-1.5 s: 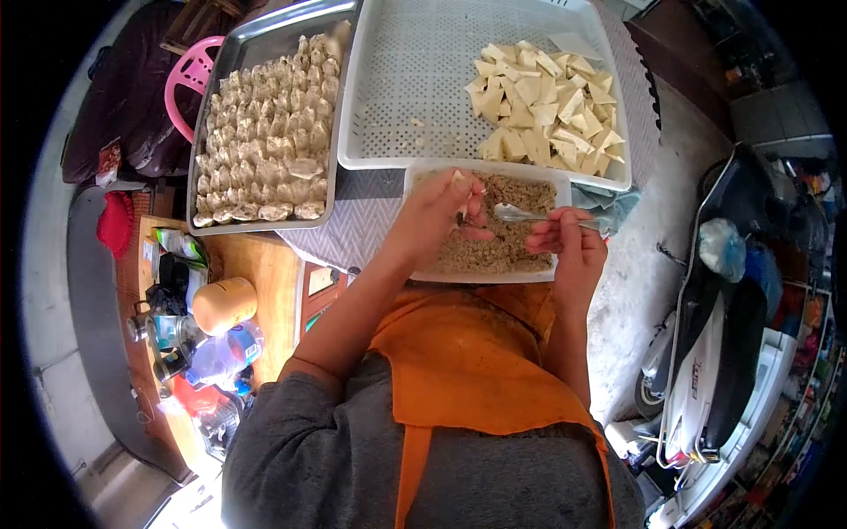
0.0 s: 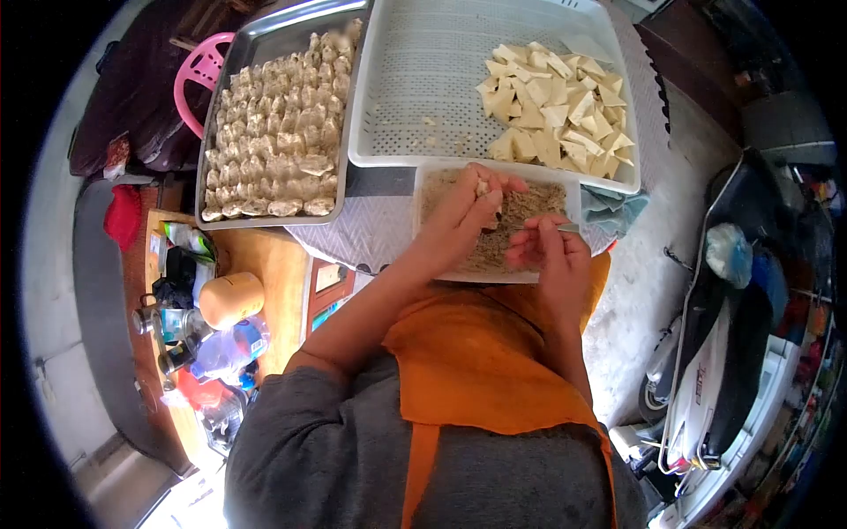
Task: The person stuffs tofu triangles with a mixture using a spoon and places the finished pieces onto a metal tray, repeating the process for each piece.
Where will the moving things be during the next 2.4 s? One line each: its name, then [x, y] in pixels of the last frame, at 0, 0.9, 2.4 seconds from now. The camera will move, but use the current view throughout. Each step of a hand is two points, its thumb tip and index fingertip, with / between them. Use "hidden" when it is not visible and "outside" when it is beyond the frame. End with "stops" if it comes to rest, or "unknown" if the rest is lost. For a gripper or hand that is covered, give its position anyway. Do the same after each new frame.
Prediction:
stuffed tofu triangle: [487, 200] [463, 195] [278, 173]
left hand: [491, 183]/[502, 191] [477, 175]/[479, 212] [278, 171]/[280, 156]
right hand: [550, 219]/[531, 224] [574, 217]/[557, 216] [556, 224]/[540, 225]

